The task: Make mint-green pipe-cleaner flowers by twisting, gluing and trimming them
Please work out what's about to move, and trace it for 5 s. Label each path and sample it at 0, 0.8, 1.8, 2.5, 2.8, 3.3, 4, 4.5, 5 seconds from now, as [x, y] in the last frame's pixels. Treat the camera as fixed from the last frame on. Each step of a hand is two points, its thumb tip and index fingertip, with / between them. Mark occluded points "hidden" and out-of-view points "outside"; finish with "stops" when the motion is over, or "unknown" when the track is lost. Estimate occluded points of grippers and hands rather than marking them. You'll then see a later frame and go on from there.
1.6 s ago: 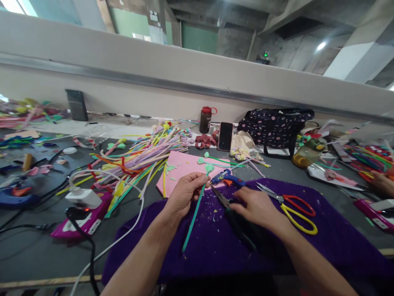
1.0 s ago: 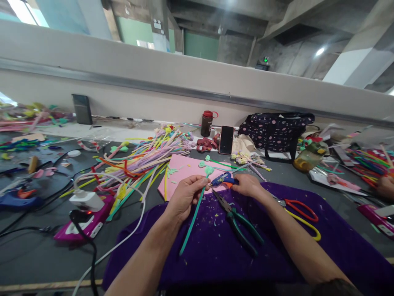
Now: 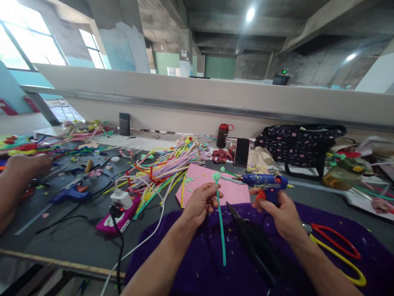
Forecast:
mint-green pipe-cleaner flower with stem: [221, 218] [225, 221] [226, 221] [226, 221] [225, 222] [224, 222] [217, 215] [229, 238] [218, 233]
blue hot glue gun: [266, 183] [259, 195] [253, 197] [251, 199] [252, 197] [250, 199] [248, 190] [239, 196] hidden
left hand: [218, 187]/[219, 188] [224, 190]/[223, 196] [226, 192]/[223, 196] [225, 191]/[223, 196] [226, 193]/[223, 197] [225, 192]/[223, 197] [217, 186]/[216, 191] [237, 211]/[236, 218] [223, 205]/[224, 211]
right hand: [259, 200]/[261, 194] [256, 207]/[252, 210] [251, 210]/[247, 200] [250, 210]/[245, 200] [252, 210]/[247, 197] [251, 211]/[246, 197] [250, 198]/[249, 196] [244, 198]/[242, 195] unknown

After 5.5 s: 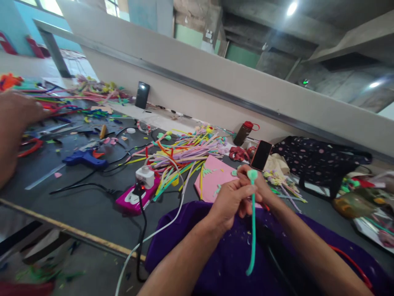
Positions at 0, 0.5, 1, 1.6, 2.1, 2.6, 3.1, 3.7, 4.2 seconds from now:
mint-green pipe-cleaner flower with stem: [254, 220] [259, 232] [261, 236] [258, 234] [258, 234] [256, 232] [257, 234] [258, 234] [260, 236]
left hand: [257, 187]/[257, 194] [263, 195]/[261, 204] [266, 200]/[262, 208] [263, 197]/[259, 206] [267, 201]/[260, 208] [264, 198]/[258, 207] [265, 199]/[259, 208] stops
right hand: [239, 177]/[239, 179] [267, 200]/[264, 203] [269, 204]/[265, 207] [275, 196]/[267, 200] [266, 208]/[266, 210] [264, 205]/[262, 207] [265, 202]/[265, 206] [269, 202]/[269, 206] [274, 205]/[269, 208]

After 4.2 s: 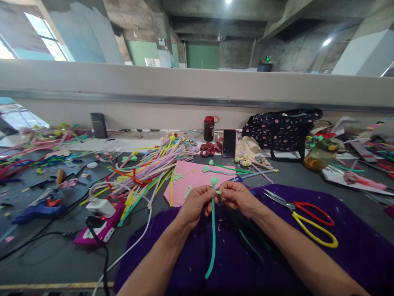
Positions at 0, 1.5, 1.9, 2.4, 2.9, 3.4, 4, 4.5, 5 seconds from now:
mint-green pipe-cleaner flower with stem: [214, 226] [214, 230] [211, 230] [208, 235] [207, 237] [207, 238] [205, 238] [204, 233] [204, 228]
left hand: [216, 190]/[215, 198] [219, 192]/[217, 202] [217, 192]/[216, 201] [220, 199]/[220, 204] [221, 201]/[221, 207] [222, 202]/[221, 208] [222, 202]/[222, 208] [219, 198]/[221, 204] [217, 194]/[220, 200]
right hand: [221, 192]/[223, 196] [222, 191]/[222, 196] [222, 194]/[220, 195] [230, 187]/[228, 190] [229, 193]/[226, 195] [228, 193]/[226, 196] [228, 193]/[227, 197] [231, 187]/[224, 187] [225, 191]/[219, 181]

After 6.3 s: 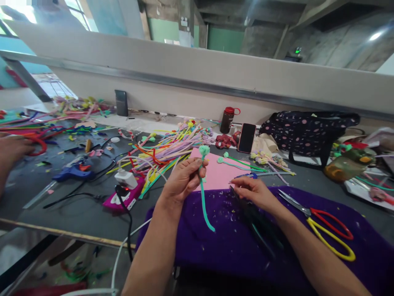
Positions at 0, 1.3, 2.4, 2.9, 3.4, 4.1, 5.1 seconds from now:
mint-green pipe-cleaner flower with stem: [202, 189] [216, 196] [225, 205] stops
small mint-green pipe-cleaner piece: hidden [229, 173] [235, 182] stops
left hand: [203, 162]/[207, 165] [220, 170]/[219, 177] [233, 179]/[230, 188] [233, 180]/[230, 188] [232, 178]/[229, 187] [235, 181]/[232, 189] [236, 182]/[233, 191]
right hand: [236, 191]/[231, 184] [231, 178]/[229, 174] [246, 172]/[238, 177] [236, 185]/[236, 186] stops

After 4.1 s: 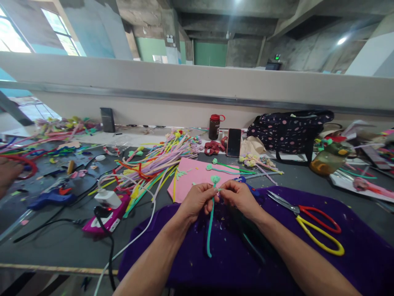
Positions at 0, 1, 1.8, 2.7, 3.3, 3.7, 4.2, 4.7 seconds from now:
mint-green pipe-cleaner flower with stem: [211, 216] [212, 217] [213, 217] [213, 217] [213, 217] [213, 215] [209, 217] [192, 228]
right hand: [221, 191]/[222, 194] [224, 193]/[223, 195] [224, 194]/[224, 196] [224, 194]/[224, 196] [223, 193]/[224, 195] [223, 190]/[222, 193] [224, 192]/[224, 192] [233, 184]/[231, 185]

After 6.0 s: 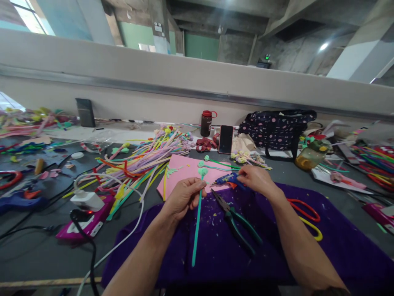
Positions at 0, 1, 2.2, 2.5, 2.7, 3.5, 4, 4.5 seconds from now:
mint-green pipe-cleaner flower with stem: [199, 215] [199, 211] [201, 207] stops
blue hot glue gun: [229, 179] [237, 160] [228, 173] [226, 175] [226, 174] [223, 177] stops
left hand: [205, 182]/[203, 192] [196, 177]/[197, 182] stops
right hand: [240, 178]/[241, 179] [241, 172]/[238, 166] [226, 187]/[222, 184] [224, 187]/[224, 187] [225, 187]/[225, 187] [223, 190]/[222, 186] stops

